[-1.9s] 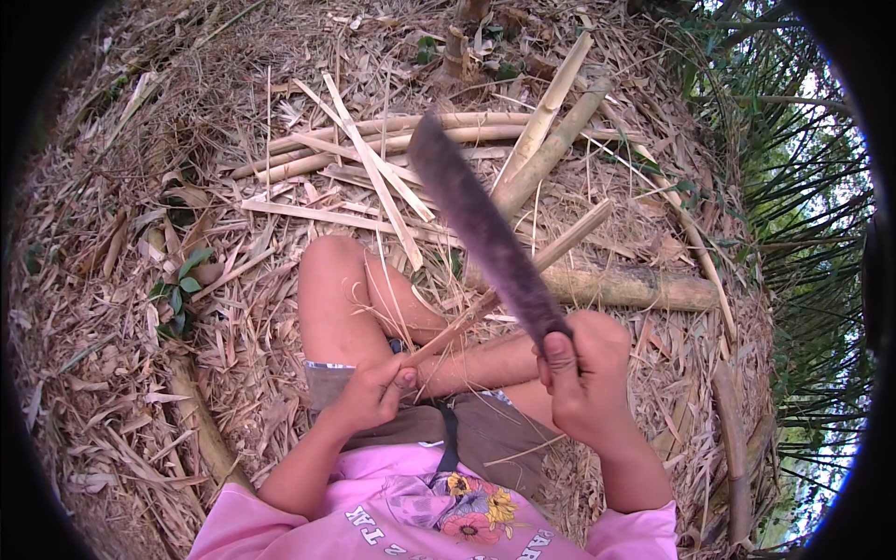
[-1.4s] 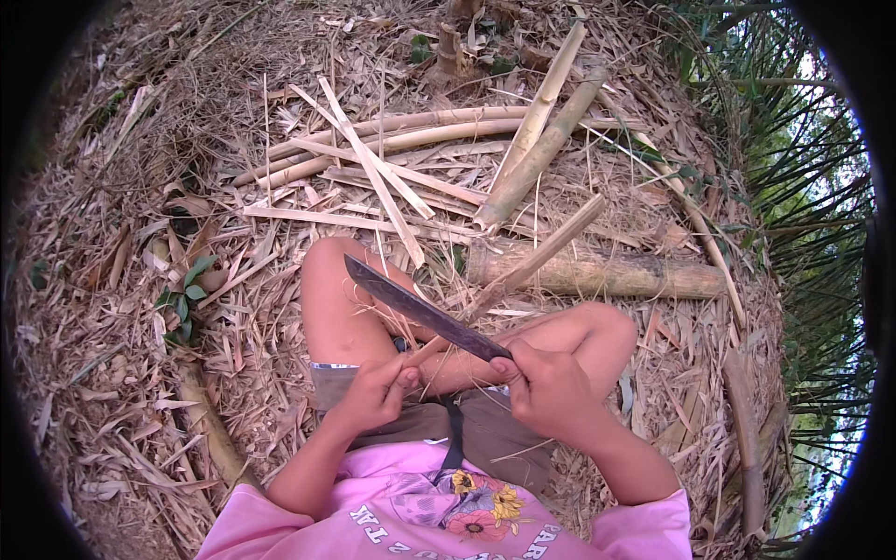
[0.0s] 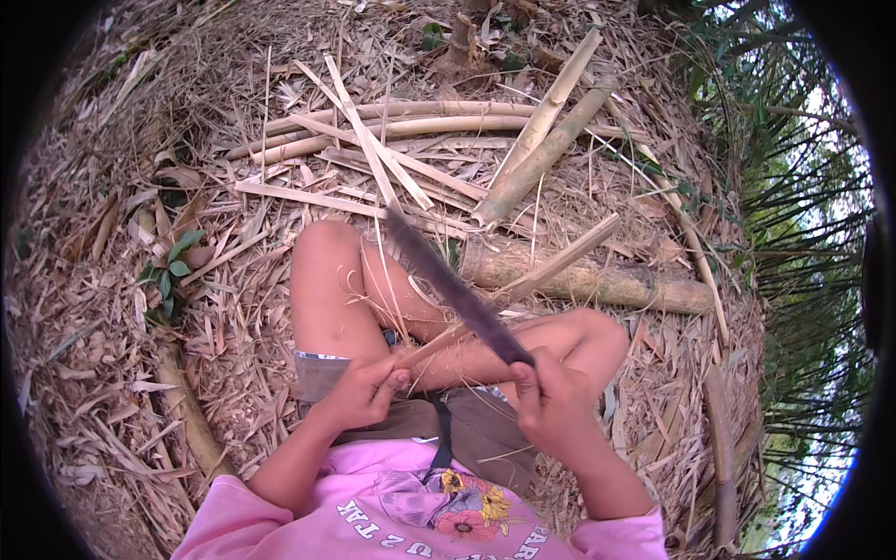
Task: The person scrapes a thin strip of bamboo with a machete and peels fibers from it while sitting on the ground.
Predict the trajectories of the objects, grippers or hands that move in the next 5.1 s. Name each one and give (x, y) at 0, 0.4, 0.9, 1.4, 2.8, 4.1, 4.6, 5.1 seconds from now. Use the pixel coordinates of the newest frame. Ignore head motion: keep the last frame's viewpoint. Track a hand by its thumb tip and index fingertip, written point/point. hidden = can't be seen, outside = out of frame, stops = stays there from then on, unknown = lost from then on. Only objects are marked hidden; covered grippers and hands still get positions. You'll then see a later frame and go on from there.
dark-bladed machete: (470, 305) (524, 262) (486, 299) (549, 272) (570, 314) (597, 246) (532, 313) (601, 267)
thin flat bamboo strip: (452, 335) (447, 334) (447, 338) (446, 336) (455, 289) (485, 340) stops
left hand: (406, 373)/(405, 375) (404, 375)/(404, 376) (403, 375)/(405, 377) (405, 372)/(404, 373) (412, 309)/(437, 352) (446, 368)/(436, 401) (447, 374)/(436, 406) (445, 375)/(432, 405)
right hand: (522, 369)/(528, 367) (541, 366)/(549, 380) (534, 368)/(540, 374) (534, 367)/(539, 373) (561, 379)/(532, 388) (601, 341)/(587, 358) (581, 357)/(582, 378) (598, 360)/(593, 374)

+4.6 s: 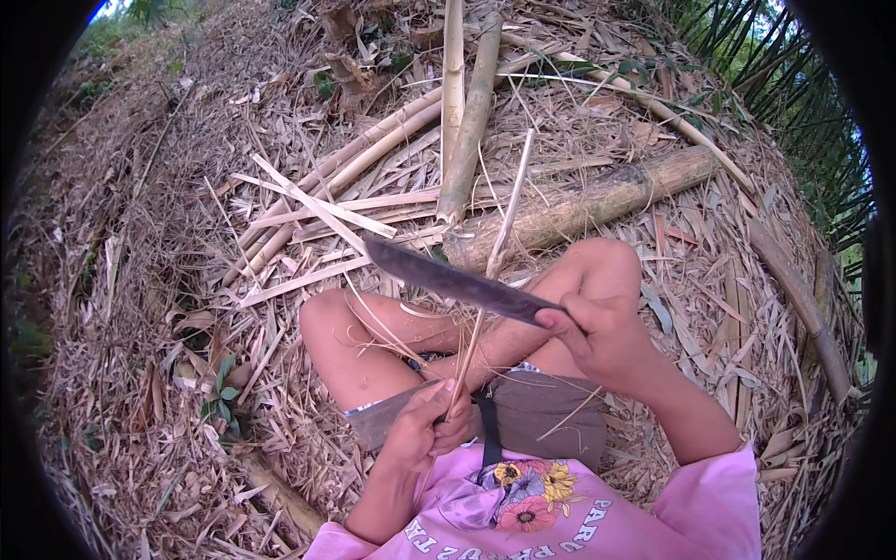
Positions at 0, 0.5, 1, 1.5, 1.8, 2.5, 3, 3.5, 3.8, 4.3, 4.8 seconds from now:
dark-bladed machete: (483, 293) (524, 212) (499, 248) (464, 323) (436, 374) (411, 395) (437, 355) (478, 327) (492, 295) (441, 339) (436, 257)
thin flat bamboo strip: (473, 340) (472, 339) (472, 346) (459, 348) (441, 345) (439, 334) (467, 328) (474, 350) (470, 345) (440, 323) (440, 327)
left hand: (448, 381)/(451, 413) (446, 383)/(447, 414) (451, 393)/(444, 418) (447, 385)/(437, 407) (429, 376)/(428, 400) (429, 388)/(441, 406) (445, 389)/(458, 416) (451, 387)/(462, 411) (449, 380)/(452, 399) (433, 365)/(436, 380) (426, 353)/(437, 372)
right hand: (552, 310)/(574, 326) (568, 306)/(581, 318) (572, 293)/(582, 304) (533, 330)/(555, 336) (517, 377)/(522, 354) (439, 398)/(492, 364) (471, 371)/(526, 341) (503, 323)/(559, 276) (516, 301)/(566, 262) (473, 345)/(523, 320) (478, 274)/(524, 276)

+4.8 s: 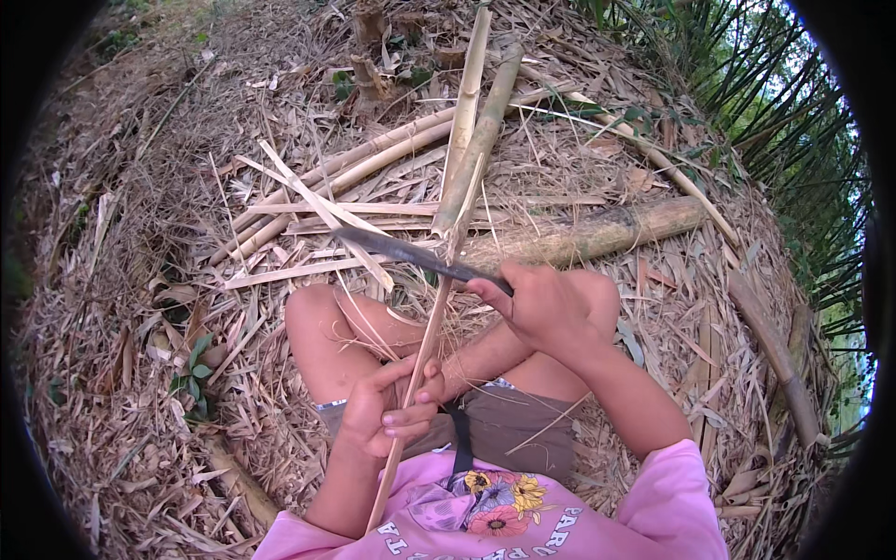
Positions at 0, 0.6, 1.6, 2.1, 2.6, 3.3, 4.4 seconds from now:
dark-bladed machete: (437, 265) (447, 257) (460, 298) (434, 324) (457, 331) (521, 293) (520, 263)
thin flat bamboo strip: (433, 329) (412, 323) (420, 352) (423, 358) (440, 361) (428, 345) (447, 351)
left hand: (415, 352)/(424, 372) (395, 364)/(397, 377) (402, 392)/(397, 392) (404, 395)/(396, 399) (418, 396)/(405, 390) (404, 386)/(408, 412) (420, 392)/(422, 420)
right hand: (475, 285)/(516, 295) (509, 301)/(498, 331) (490, 383)/(491, 389) (490, 370)/(493, 386) (504, 373)/(509, 390) (476, 363)/(484, 370) (468, 328)/(466, 340)

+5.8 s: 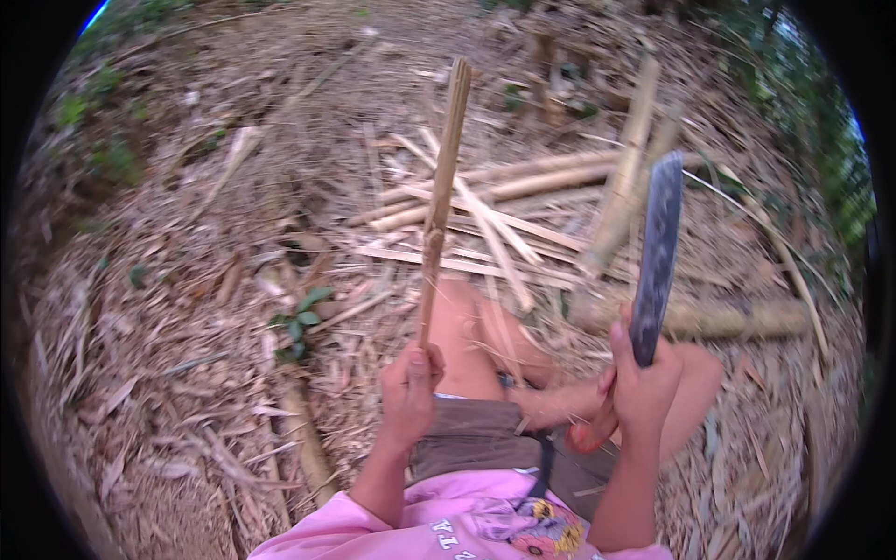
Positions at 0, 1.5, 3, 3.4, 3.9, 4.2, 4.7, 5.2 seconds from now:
dark-bladed machete: (652, 287) (578, 267) (524, 341) (538, 345) (561, 343) (548, 357) (535, 365) (541, 374)
thin flat bamboo strip: (427, 294) (456, 324) (534, 339) (531, 337) (523, 348) (537, 365) (535, 408) (532, 420)
left hand: (410, 350)/(432, 371) (184, 409)/(270, 390) (407, 341)/(444, 380) (403, 339)/(438, 376) (348, 379)/(397, 422) (273, 466)/(327, 503) (195, 427)/(268, 490) (184, 482)/(275, 550)
right hand: (609, 330)/(612, 337) (573, 311)/(567, 298) (547, 401)/(547, 392) (553, 402)/(552, 392) (563, 412)/(555, 402) (567, 435)/(557, 423) (551, 467)/(543, 448) (557, 468)/(543, 448)

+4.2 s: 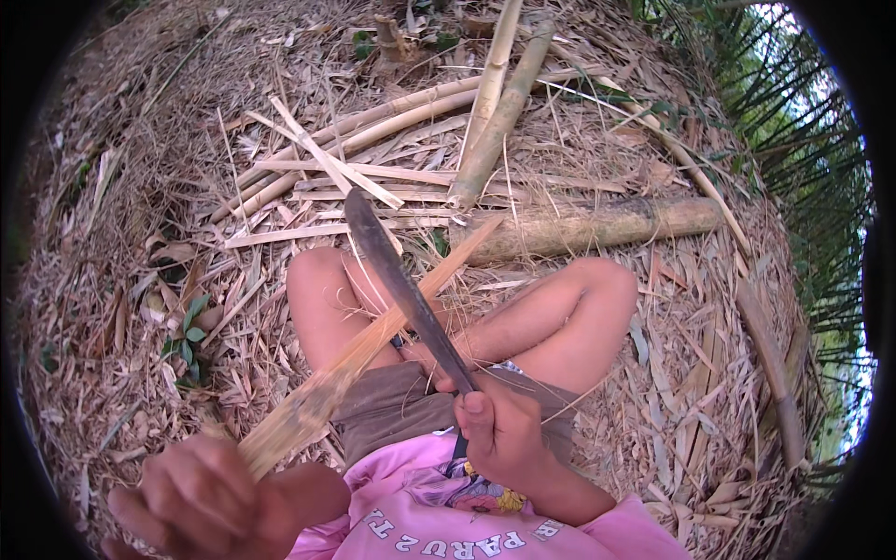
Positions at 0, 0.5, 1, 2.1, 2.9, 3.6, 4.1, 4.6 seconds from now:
dark-bladed machete: (417, 311) (393, 329) (403, 338) (346, 359) (348, 372) (516, 304) (416, 182) (476, 186)
thin flat bamboo strip: (371, 340) (368, 405) (360, 428) (309, 500) (310, 545) (318, 463) (216, 138) (168, 108)
right hand: (464, 395)/(451, 381) (449, 443)/(436, 419) (457, 442)/(438, 418) (413, 499)/(413, 466) (425, 476)/(420, 452) (472, 404)/(481, 388) (354, 301)/(366, 326) (429, 282)/(386, 257)

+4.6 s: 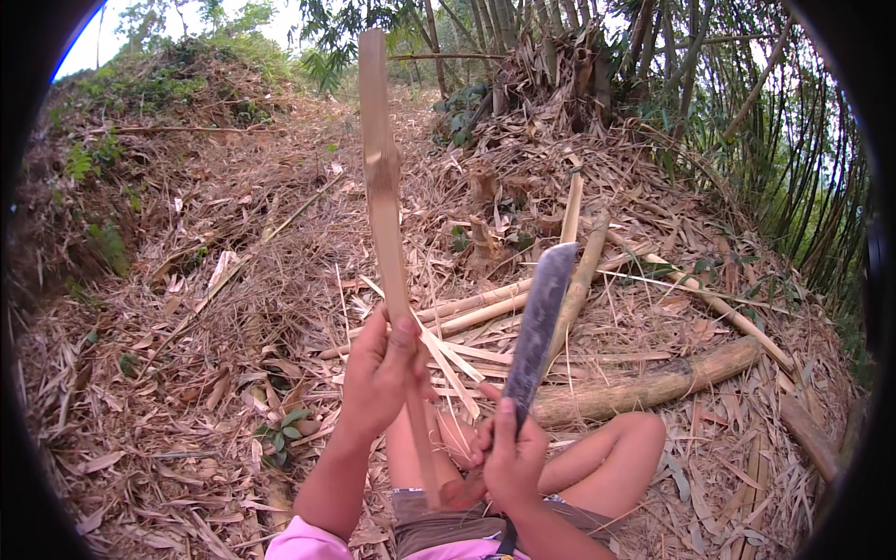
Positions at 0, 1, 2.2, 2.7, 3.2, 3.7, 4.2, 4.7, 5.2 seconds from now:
dark-bladed machete: (529, 357) (506, 399) (514, 392) (509, 411) (526, 375) (534, 378) (580, 387) (586, 378) (563, 396)
thin flat bamboo strip: (396, 294) (510, 424) (503, 432) (502, 438) (502, 429) (499, 430) (513, 437) (517, 437) (523, 438)
left hand: (412, 318)/(423, 329) (492, 450)/(498, 469) (490, 455)/(492, 477) (491, 462)/(492, 480) (488, 453)/(494, 473) (477, 454)/(482, 475) (484, 457)/(486, 480) (486, 462)/(487, 485) (494, 464)/(489, 486)
right hand: (501, 403)/(480, 392) (525, 420)/(566, 412) (529, 412)/(569, 409) (525, 427)/(564, 426) (550, 404)/(538, 431) (562, 406)/(555, 415) (587, 417)/(573, 443) (601, 417)/(595, 434) (593, 426)/(588, 445)

